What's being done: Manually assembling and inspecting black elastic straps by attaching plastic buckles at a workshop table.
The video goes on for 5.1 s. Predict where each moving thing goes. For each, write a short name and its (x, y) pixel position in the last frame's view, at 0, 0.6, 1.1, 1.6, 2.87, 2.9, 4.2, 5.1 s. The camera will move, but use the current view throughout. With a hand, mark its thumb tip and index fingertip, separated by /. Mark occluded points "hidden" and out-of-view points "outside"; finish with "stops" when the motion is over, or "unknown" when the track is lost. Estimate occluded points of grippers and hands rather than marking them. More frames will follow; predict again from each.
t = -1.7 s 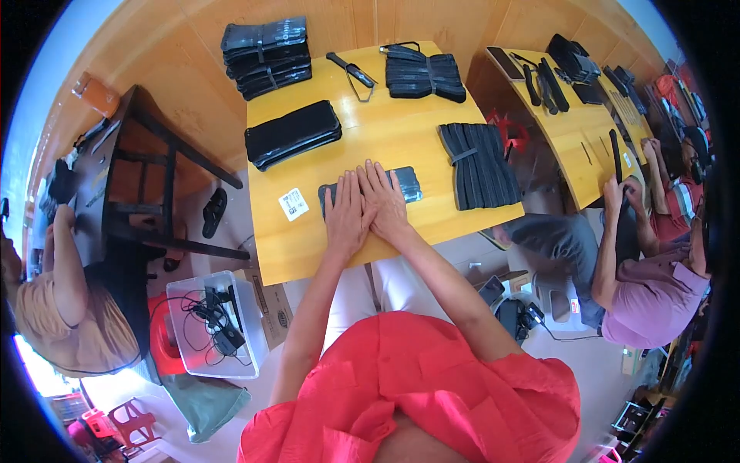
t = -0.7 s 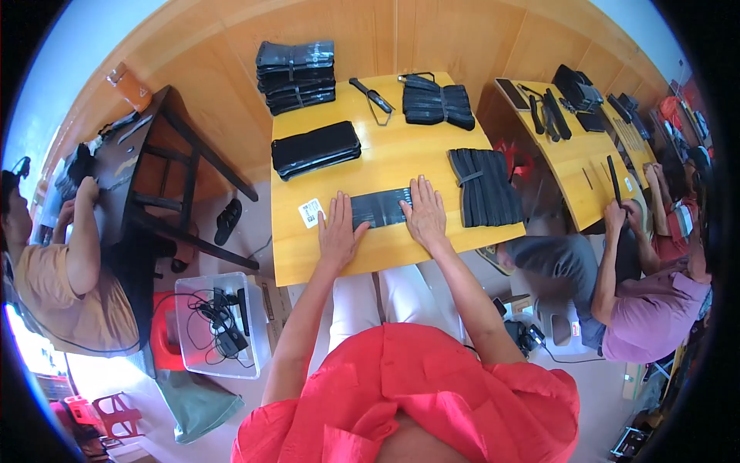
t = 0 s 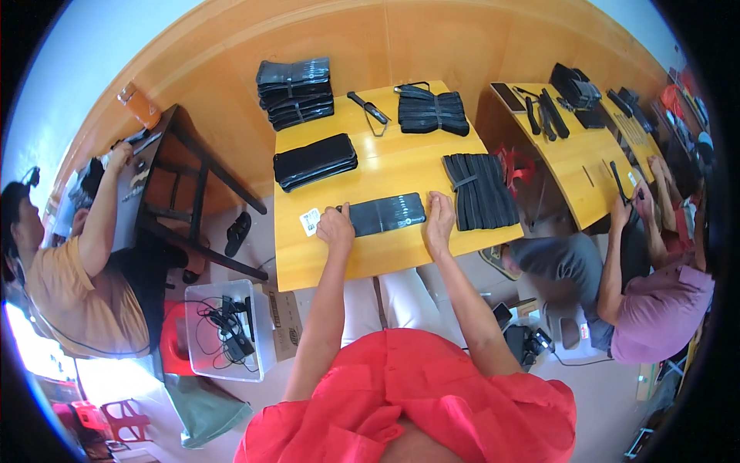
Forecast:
sheet of overlapping black straps: (384, 214) (383, 214) (368, 185) (363, 261) (358, 268) (356, 266) (317, 160) (310, 155)
left hand: (346, 205)/(334, 215) (346, 197)/(340, 207) (284, 157)/(277, 175) (319, 242)/(304, 253) (303, 259)/(314, 264) (300, 260)/(311, 264) (279, 162)/(277, 162) (273, 152)/(267, 151)
right hand: (438, 198)/(433, 195) (433, 198)/(428, 197) (448, 195)/(437, 193) (389, 247)/(380, 242) (387, 265)/(385, 264) (388, 262)/(385, 260) (347, 138)/(353, 131) (341, 133)/(344, 123)

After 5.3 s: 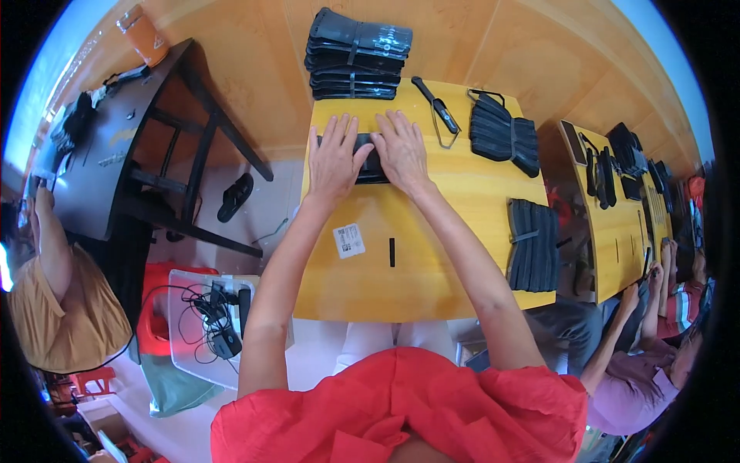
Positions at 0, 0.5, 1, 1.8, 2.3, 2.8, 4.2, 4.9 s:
narrow stack of black straps: hidden hidden hidden (500, 235) (498, 239) (492, 244) (414, 261) (360, 301)
left hand: (365, 143)/(352, 120) (361, 156)/(347, 139) (357, 154)/(343, 121) (501, 252)/(489, 244) (504, 253)/(499, 251) (500, 256)/(499, 257) (392, 274)/(421, 274) (374, 320)/(369, 302)
right hand: (380, 136)/(386, 119) (376, 147)/(383, 139) (399, 155)/(406, 135) (535, 259)/(548, 256) (536, 257)/(538, 253) (516, 262)/(529, 245) (501, 251)/(517, 228) (391, 349)/(393, 326)

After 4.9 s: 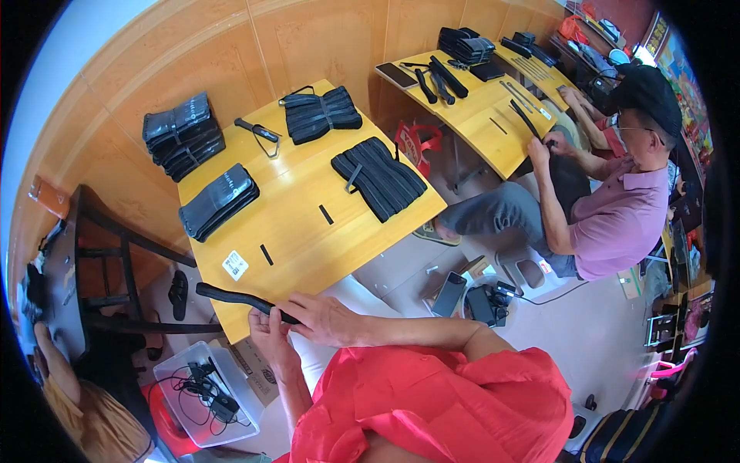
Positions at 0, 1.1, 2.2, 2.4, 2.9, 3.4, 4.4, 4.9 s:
narrow stack of black straps: (247, 300) (284, 263) (244, 305) (247, 308) (254, 293) (254, 288) (248, 291) (259, 286)
left hand: (271, 310)/(264, 300) (358, 353)/(375, 357) (271, 318)/(275, 311) (275, 322)/(276, 313) (290, 304)/(294, 297) (291, 294)/(295, 287) (294, 290)/(292, 288) (301, 292)/(301, 287)
right hand: (297, 325)/(277, 304) (328, 274)/(318, 272) (297, 325)/(290, 315) (298, 327)/(291, 320) (308, 307)/(302, 304) (315, 294)/(306, 292) (311, 292)/(304, 287) (312, 280)/(304, 277)

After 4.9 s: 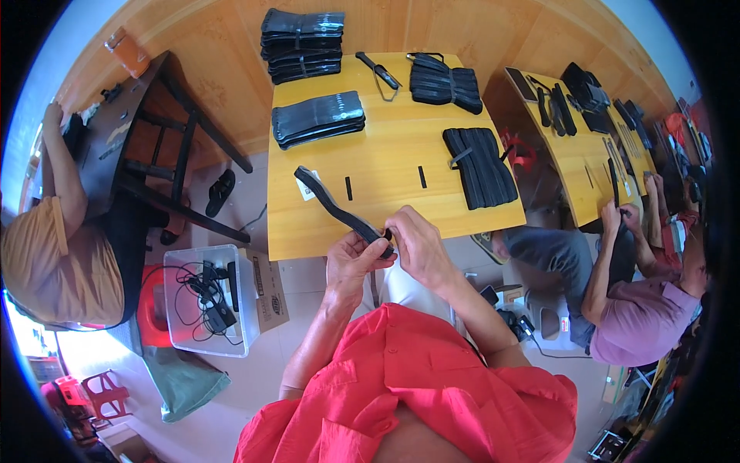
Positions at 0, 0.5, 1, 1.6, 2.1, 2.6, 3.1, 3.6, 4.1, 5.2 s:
narrow stack of black straps: (340, 214) (349, 216) (363, 212) (295, 286) (301, 213) (293, 208) stops
black strap with ring and logo: hidden hidden hidden (525, 144) (471, 226) (401, 247) (391, 229) (387, 210) (382, 176) (383, 176)
left hand: (380, 238)/(379, 234) (380, 245)/(385, 240) (375, 254)/(383, 258) (288, 329)/(302, 330) (310, 241)/(305, 232) (386, 241)/(376, 209) (351, 241)/(355, 242) (343, 212)/(344, 212) (340, 180)/(336, 180) (341, 178)/(336, 180)
right hand: (397, 232)/(393, 225) (389, 246)/(386, 231) (385, 254)/(385, 244) (557, 148)/(553, 147) (513, 194)/(506, 184) (427, 243)/(415, 235) (439, 217)/(437, 208) (433, 202)/(433, 200) (425, 169)/(425, 169) (429, 167)/(427, 167)

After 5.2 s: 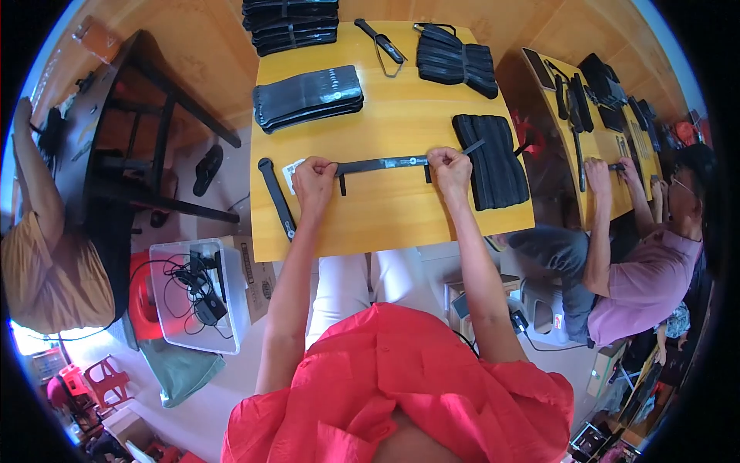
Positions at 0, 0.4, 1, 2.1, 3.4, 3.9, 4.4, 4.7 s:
narrow stack of black straps: (279, 200) (279, 200) (279, 200) (279, 200) (284, 202) (292, 219) (282, 214) (282, 220)
left hand: (333, 166)/(328, 167) (333, 167)/(328, 168) (331, 166)/(326, 166) (375, 198)/(358, 162) (296, 436)/(284, 367) (355, 377)/(325, 328) (317, 244)/(333, 227) (316, 239)/(333, 224)
right hand: (433, 156)/(430, 155) (434, 157)/(432, 159) (433, 158)/(434, 158) (399, 188)/(407, 160) (310, 235)/(307, 212) (319, 237)/(316, 229) (341, 271)/(335, 242) (365, 270)/(361, 259)

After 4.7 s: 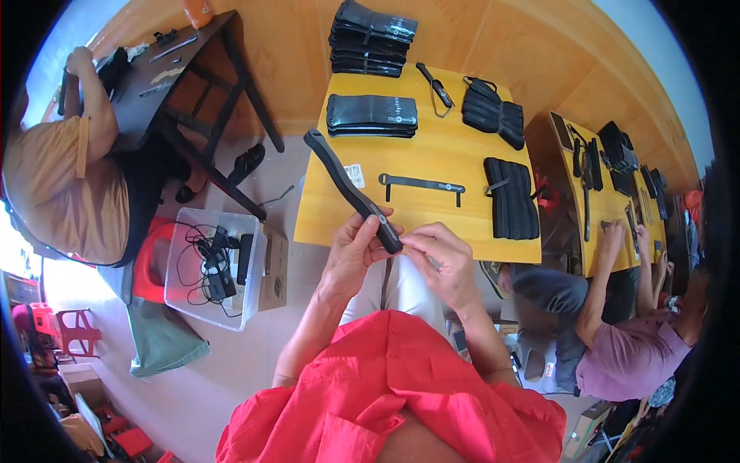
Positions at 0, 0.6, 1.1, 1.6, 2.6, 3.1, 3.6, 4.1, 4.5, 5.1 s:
narrow stack of black straps: (350, 193) (371, 200) (371, 201) (395, 201) (329, 235) (336, 199) stops
black strap with ring and logo: hidden hidden hidden (403, 213) (573, 187) (503, 206) (425, 245) (426, 215) (423, 198) (421, 195)
left hand: (372, 217)/(387, 210) (405, 241)/(403, 224) (406, 239)/(405, 227) (404, 237)/(417, 241) (324, 275)/(336, 281) (341, 229)/(329, 216) (397, 234)/(389, 206) (394, 220)/(395, 221) (386, 191)/(383, 191) (379, 186)/(377, 185)
right hand: (408, 249)/(409, 237) (421, 259)/(420, 249) (419, 250)/(420, 245) (432, 236)/(433, 232) (584, 178)/(579, 172) (534, 208)/(529, 202) (453, 252)/(446, 237) (468, 218)/(468, 214) (466, 201)/(465, 201) (465, 198)/(465, 198)

